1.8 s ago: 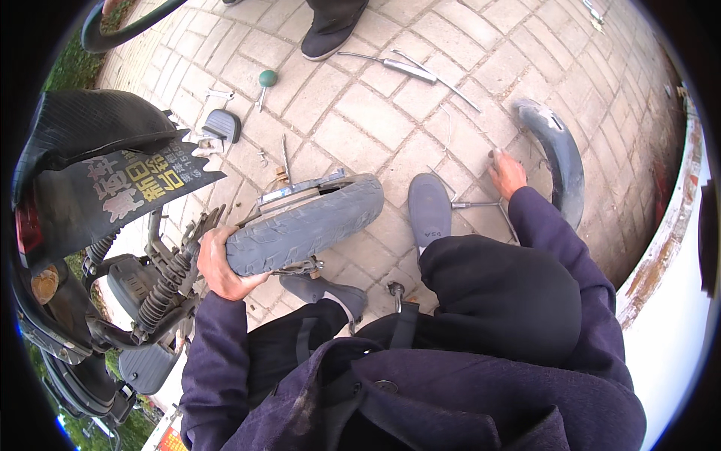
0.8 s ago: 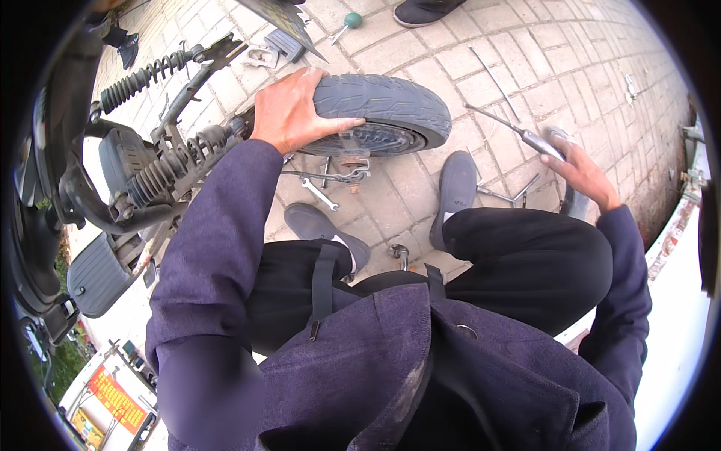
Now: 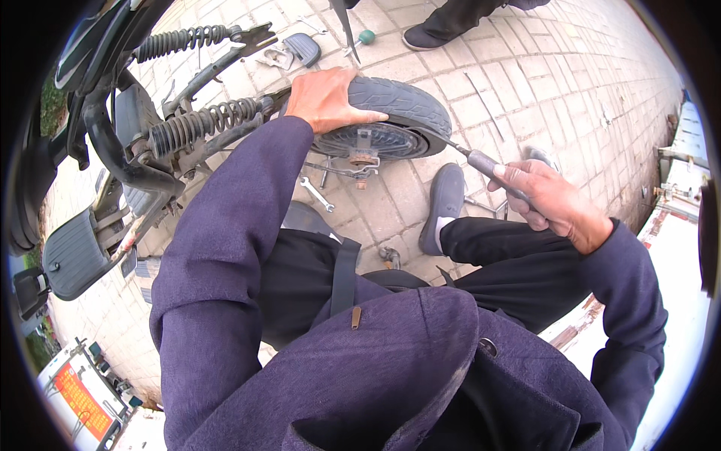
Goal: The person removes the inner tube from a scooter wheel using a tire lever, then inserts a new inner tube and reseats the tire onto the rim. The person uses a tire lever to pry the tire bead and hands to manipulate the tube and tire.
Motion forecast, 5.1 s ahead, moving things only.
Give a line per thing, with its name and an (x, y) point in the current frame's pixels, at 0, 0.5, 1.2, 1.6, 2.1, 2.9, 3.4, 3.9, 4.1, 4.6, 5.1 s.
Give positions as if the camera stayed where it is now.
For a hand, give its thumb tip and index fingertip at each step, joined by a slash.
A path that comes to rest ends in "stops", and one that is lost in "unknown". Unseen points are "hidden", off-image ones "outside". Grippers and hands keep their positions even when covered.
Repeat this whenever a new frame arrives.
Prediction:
tire lever with thick metal handle: (478, 160) (482, 158) (448, 193) (444, 189) (451, 192) (458, 167) (427, 113) (433, 128) (451, 151) (448, 171) (456, 145)
scooter wheel with worn gray tire: (374, 120) (379, 126) (378, 122) (377, 117) (379, 120) (376, 117) (362, 113) (361, 107) (360, 109) stops
left hand: (381, 118)/(350, 83) (379, 131)/(347, 98) (373, 122)/(345, 88) (373, 113)/(341, 83) (374, 119)/(345, 88) (377, 112)/(345, 74) (351, 113)/(312, 91) (359, 106)/(313, 84) (355, 103)/(310, 85) (357, 111)/(311, 88) (353, 117)/(311, 97)
right hand: (502, 170)/(498, 191) (496, 164)/(487, 169) (452, 215)/(453, 196) (447, 209)/(443, 219) (454, 212)/(448, 217) (435, 174)/(429, 185) (402, 113)/(395, 120) (418, 135)/(418, 140) (444, 174)/(444, 177) (460, 181)/(440, 197) (473, 152)/(467, 174)

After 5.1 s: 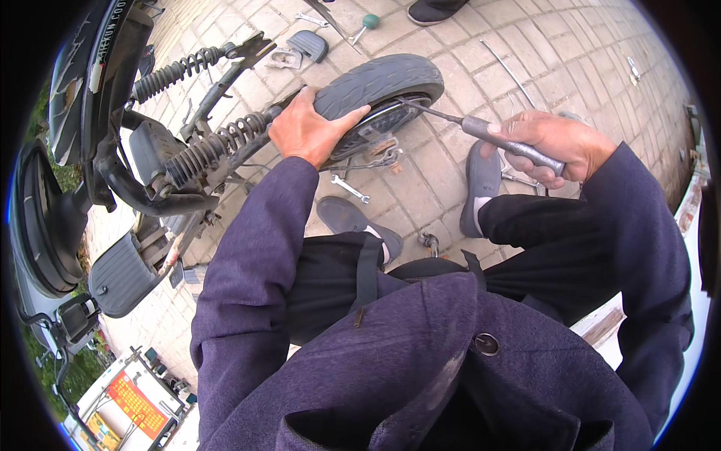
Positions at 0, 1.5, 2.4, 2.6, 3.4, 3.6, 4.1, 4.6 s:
tire lever with thick metal handle: (474, 126) (477, 148) (441, 156) (451, 143) (430, 146) (421, 152) (428, 129) (430, 125)
left hand: (364, 110)/(318, 97) (356, 112)/(309, 97) (353, 109)/(305, 93) (351, 109)/(305, 93) (349, 103)/(306, 87) (348, 98)/(305, 85) (342, 88)/(295, 82) (346, 87)/(299, 78)
right hand: (492, 132)/(491, 155) (506, 163)/(488, 157) (444, 183)/(446, 157) (469, 169)/(456, 154) (441, 175)/(441, 172) (423, 182)/(425, 180) (442, 157)/(438, 148) (445, 137)/(447, 153)

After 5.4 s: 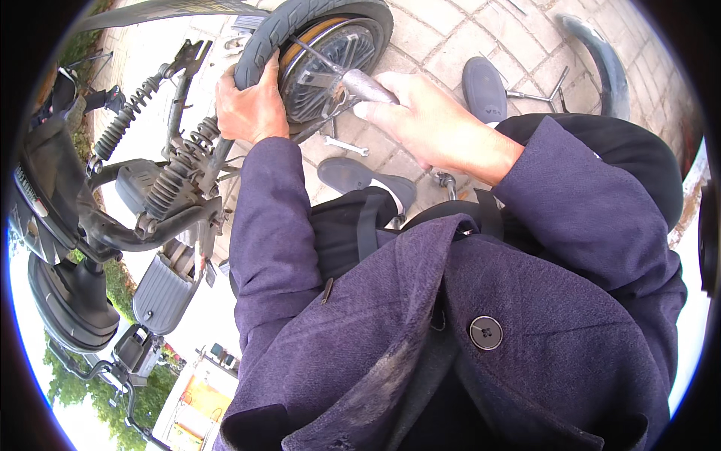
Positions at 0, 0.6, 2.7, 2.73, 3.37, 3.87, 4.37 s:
tire lever with thick metal handle: (355, 81) (358, 56) (350, 64) (349, 64) (338, 56) (364, 75) (386, 82)
left hand: (280, 52)/(236, 68) (274, 52)/(231, 70) (272, 54)/(233, 72) (272, 53)/(233, 72) (275, 56)/(235, 73) (291, 69)/(251, 75) (303, 86)/(265, 76)
right hand: (366, 113)/(378, 121) (381, 75)/(377, 58) (361, 82)/(362, 69) (360, 83)/(362, 71) (355, 83)/(359, 62) (381, 99)/(379, 69) (397, 103)/(402, 72)

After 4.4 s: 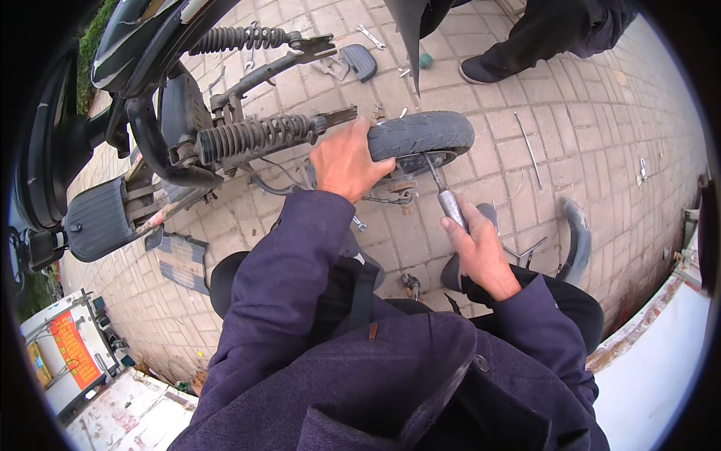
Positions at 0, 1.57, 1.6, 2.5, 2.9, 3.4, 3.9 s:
tire lever with thick metal handle: (446, 200) (458, 101) (457, 99) (467, 89) (474, 96) (496, 125) (458, 105)
scooter wheel with worn gray tire: (406, 144) (404, 151) (404, 150) (412, 155) (414, 153) (406, 159) (416, 165)
left hand: (388, 158)/(368, 126) (395, 148)/(373, 116) (396, 149)/(374, 116) (418, 119)/(394, 125) (422, 115)/(400, 121) (419, 121)/(393, 128) (416, 124)/(395, 132)
right hand: (448, 220)/(456, 198) outside/(486, 9) outside/(485, 7) (469, 17)/(478, 29) (478, 35)/(487, 44) (525, 34)/(537, 57) (451, 22)/(459, 33)

